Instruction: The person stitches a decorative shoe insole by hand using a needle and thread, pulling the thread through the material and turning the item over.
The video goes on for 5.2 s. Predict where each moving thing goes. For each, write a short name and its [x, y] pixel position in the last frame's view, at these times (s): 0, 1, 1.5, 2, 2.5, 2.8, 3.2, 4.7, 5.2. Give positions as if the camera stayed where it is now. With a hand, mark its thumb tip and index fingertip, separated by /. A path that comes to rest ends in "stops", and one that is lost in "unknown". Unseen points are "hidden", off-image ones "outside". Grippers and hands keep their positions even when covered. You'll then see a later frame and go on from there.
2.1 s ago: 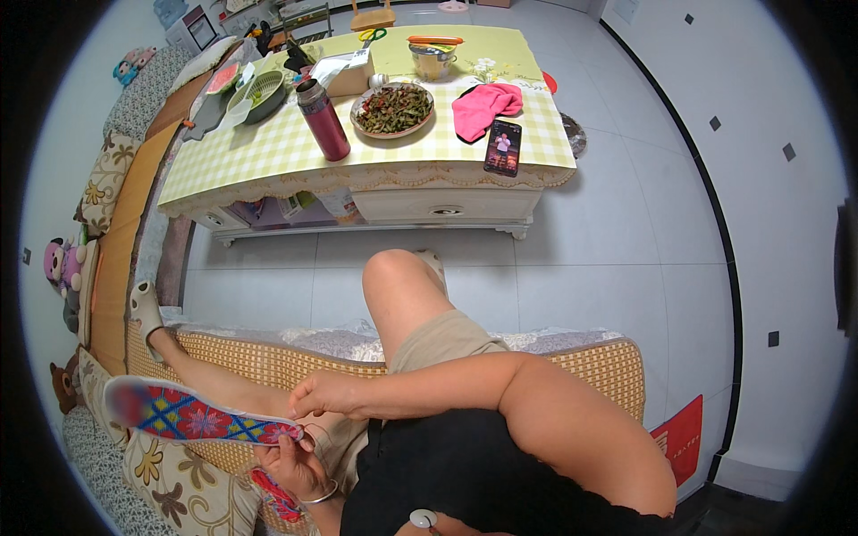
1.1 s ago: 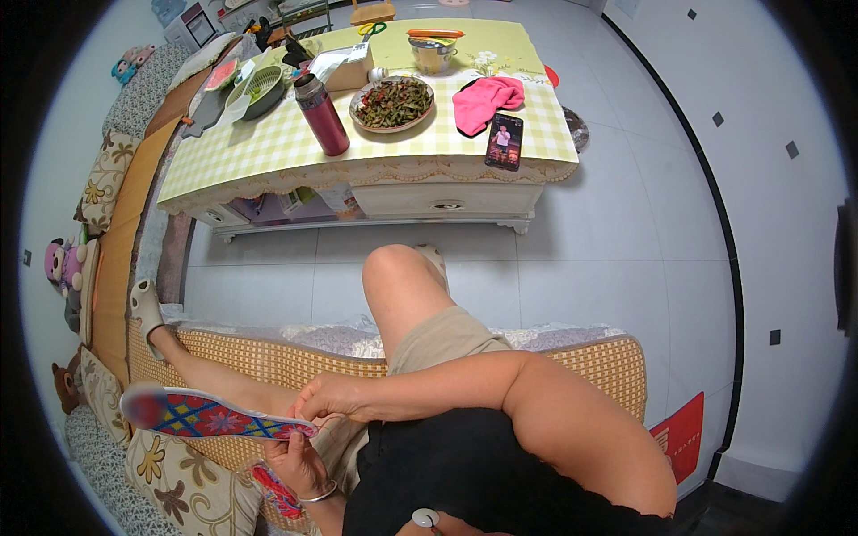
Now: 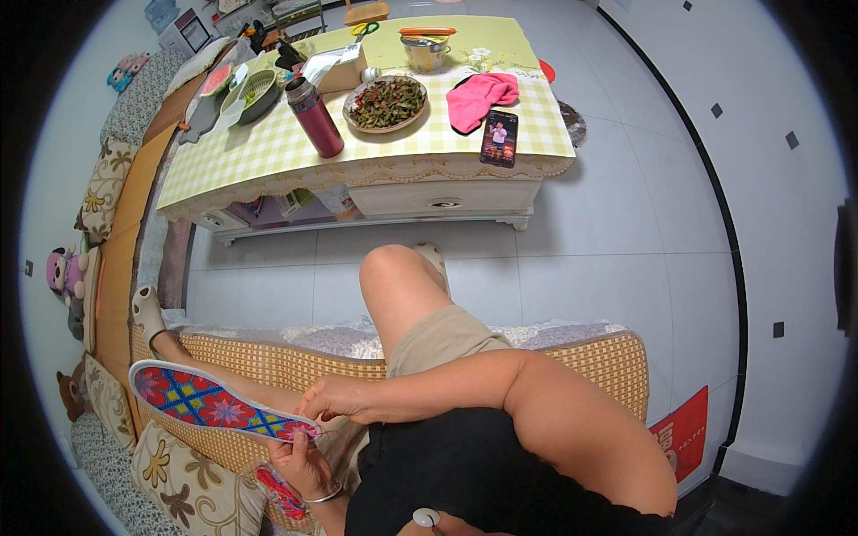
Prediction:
colorful embroidered insole: [223, 407] [217, 395] [228, 385] [217, 396] [222, 380] [226, 385] [217, 398] [220, 415] [226, 410]
sewing needle with red thread: hidden hidden hidden [348, 291] [324, 389] [312, 415] [338, 408] [266, 457] [267, 457]
left hand: [299, 433]/[287, 423] [297, 423]/[283, 411] [302, 419]/[294, 409] [285, 428]/[275, 417] [293, 413]/[288, 406] [294, 416]/[290, 413] [277, 420]/[272, 412] [273, 463]/[276, 449] [286, 457]/[289, 449]
right hand: [304, 421]/[300, 421] [300, 402]/[300, 405] [310, 397]/[307, 400] [351, 275]/[343, 276] [327, 385]/[324, 373] [314, 410]/[312, 405] [339, 393]/[333, 396] [281, 452]/[274, 447] [283, 452]/[272, 451]

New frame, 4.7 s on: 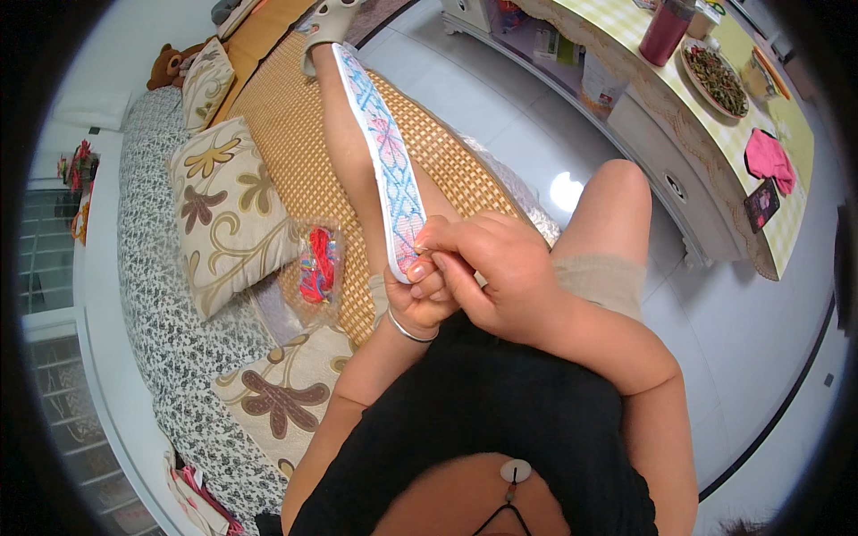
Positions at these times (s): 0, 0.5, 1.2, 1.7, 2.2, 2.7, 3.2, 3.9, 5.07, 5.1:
colorful embroidered insole: [383, 154] [383, 154] [386, 154] [436, 144] [436, 141] [439, 141] [440, 150] stops
sewing needle with red thread: [417, 249] [415, 250] [419, 252] hidden hidden hidden hidden hidden [497, 246] [497, 247]
left hand: [397, 256]/[413, 243] [406, 257]/[413, 250] [415, 256]/[415, 249] [468, 251]/[466, 227] [470, 256]/[466, 234] [472, 256]/[467, 233] [462, 250]/[458, 228] [470, 252]/[460, 228] [483, 253]/[477, 230] [483, 252]/[477, 231]
right hand: [443, 259]/[445, 248] [440, 260]/[434, 249] [442, 257]/[436, 246] [488, 243]/[480, 240] [487, 245]/[478, 240] [489, 244]/[478, 239] [474, 246]/[468, 243] [473, 245]/[468, 242] [502, 248]/[499, 249] [502, 248]/[499, 250]

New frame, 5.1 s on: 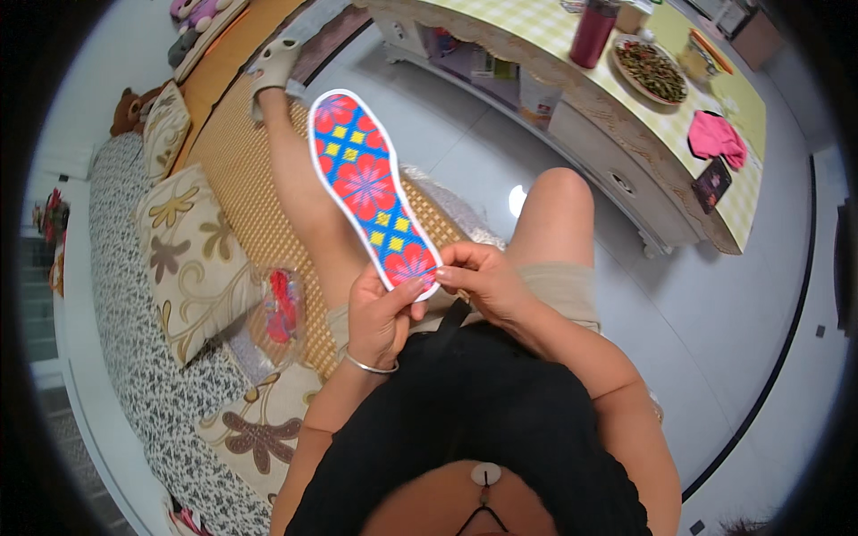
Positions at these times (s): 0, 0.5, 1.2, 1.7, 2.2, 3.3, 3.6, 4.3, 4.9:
colorful embroidered insole: [366, 189] [367, 193] [366, 191] [299, 196] [313, 183] [384, 171] [383, 175] [383, 178] [399, 179]
sewing needle with red thread: [432, 272] [432, 273] [423, 279] [719, 235] [705, 236] [467, 263] [447, 266] stops
left hand: [418, 279]/[412, 260] [420, 280]/[415, 261] [423, 284]/[415, 268] [358, 261]/[352, 254] [359, 250]/[351, 243] [432, 269]/[424, 254] [434, 273]/[425, 256] [433, 275]/[425, 260] [439, 281]/[432, 270]
right hand: [436, 273]/[434, 275] [439, 272]/[438, 273] [440, 275]/[437, 267] [757, 233]/[760, 217] [713, 239]/[715, 234] [488, 264]/[487, 259] [470, 271]/[470, 262] [466, 271]/[469, 263] [456, 288]/[464, 278]

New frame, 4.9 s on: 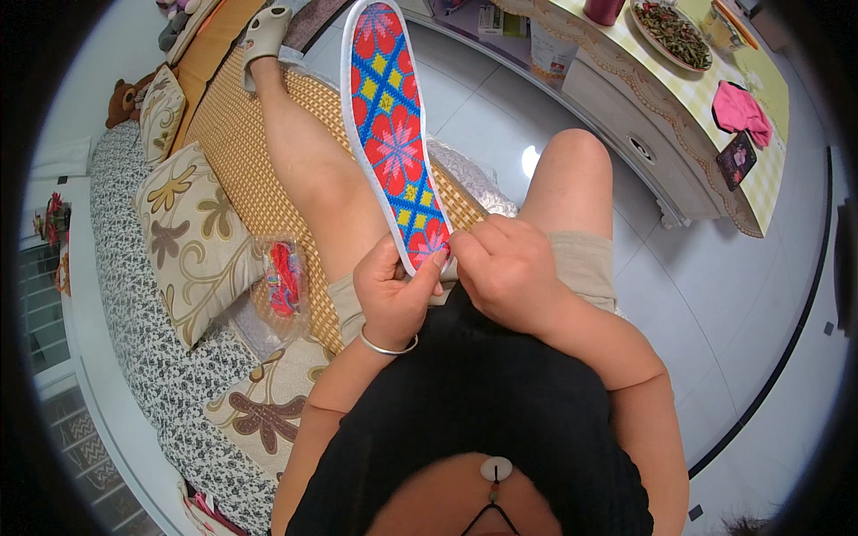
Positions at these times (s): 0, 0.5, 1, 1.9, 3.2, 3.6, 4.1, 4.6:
colorful embroidered insole: [394, 142] [379, 144] [349, 144] [353, 143] [380, 128] [255, 164] [338, 137] [358, 138]
sewing needle with red thread: [445, 244] [446, 242] [456, 239] [553, 195] [461, 280] [658, 192] [561, 185] [437, 237]
left hand: [441, 255]/[434, 244] [433, 251]/[428, 244] [425, 257]/[420, 228] [400, 233]/[405, 211] [420, 233]/[418, 224] [318, 226]/[322, 206] [392, 223]/[390, 208] [385, 227]/[392, 228]
right hand: [460, 264]/[469, 254] [469, 248]/[467, 241] [462, 235]/[455, 233] [566, 176]/[570, 171] [466, 283]/[476, 280] [684, 182]/[683, 177] [566, 183]/[558, 169] [456, 239]/[452, 230]

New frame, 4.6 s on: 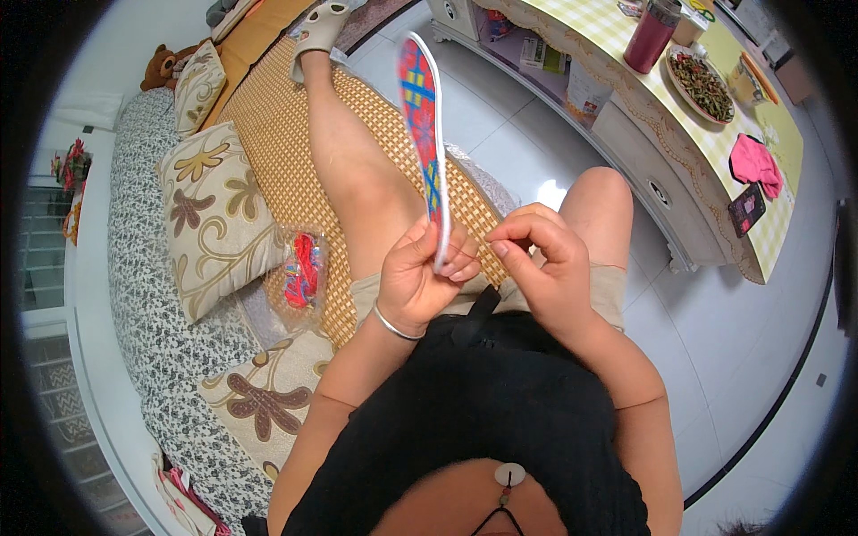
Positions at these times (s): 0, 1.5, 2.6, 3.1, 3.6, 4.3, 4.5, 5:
colorful embroidered insole: [425, 141] [422, 150] [435, 157] [432, 143] [419, 143] [427, 148] stops
sewing needle with red thread: [483, 243] [445, 246] hidden [517, 233] [722, 227] [479, 253] stops
left hand: [436, 226]/[443, 228] [431, 237]/[439, 238] [461, 259]/[458, 233] [461, 248]/[451, 226] [447, 244]/[440, 221] [461, 254]/[454, 230] stops
right hand: [499, 247]/[498, 238] [466, 254]/[466, 241] [474, 257]/[469, 254] [527, 232]/[527, 221] [748, 214]/[748, 205] [504, 261]/[504, 252] stops

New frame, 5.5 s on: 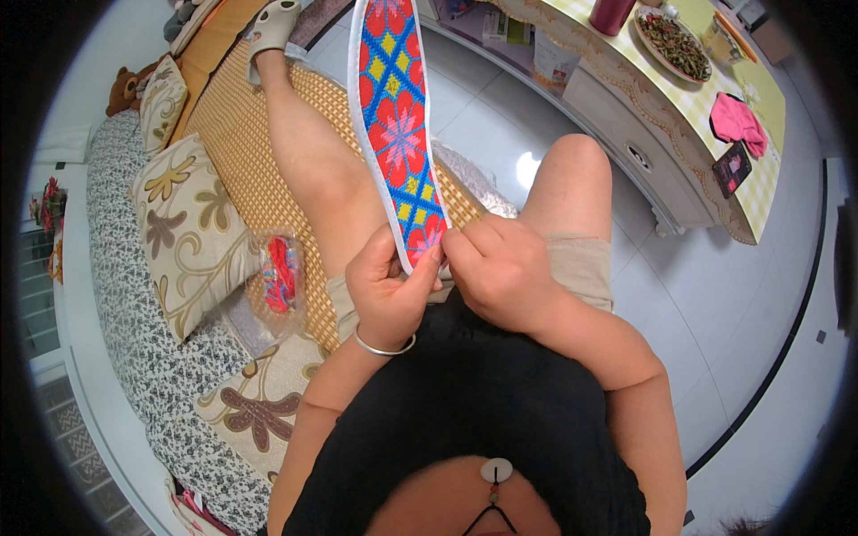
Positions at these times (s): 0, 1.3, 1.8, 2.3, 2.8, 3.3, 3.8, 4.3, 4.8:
colorful embroidered insole: [398, 131] [336, 153] [267, 152] [324, 155] [330, 156] [331, 155] [373, 136] [361, 126] [347, 141]
sewing needle with red thread: [442, 241] [456, 239] [683, 195] [394, 235] [366, 255] [367, 249] [451, 233] [491, 207] [576, 174]
left hand: [436, 248]/[427, 225] [434, 267]/[438, 239] [327, 222]/[331, 232] [351, 243]/[360, 242] [358, 251]/[369, 240] [372, 248]/[373, 238] [417, 239]/[413, 215] [410, 235]/[401, 220] [397, 239]/[388, 216]
right hand: [453, 263]/[461, 254] [458, 224]/[458, 232] [705, 185]/[707, 189] [422, 233]/[416, 227] [396, 255]/[389, 248] [397, 250]/[388, 245] [446, 232]/[440, 229] [506, 202]/[509, 188] [583, 168]/[583, 152]

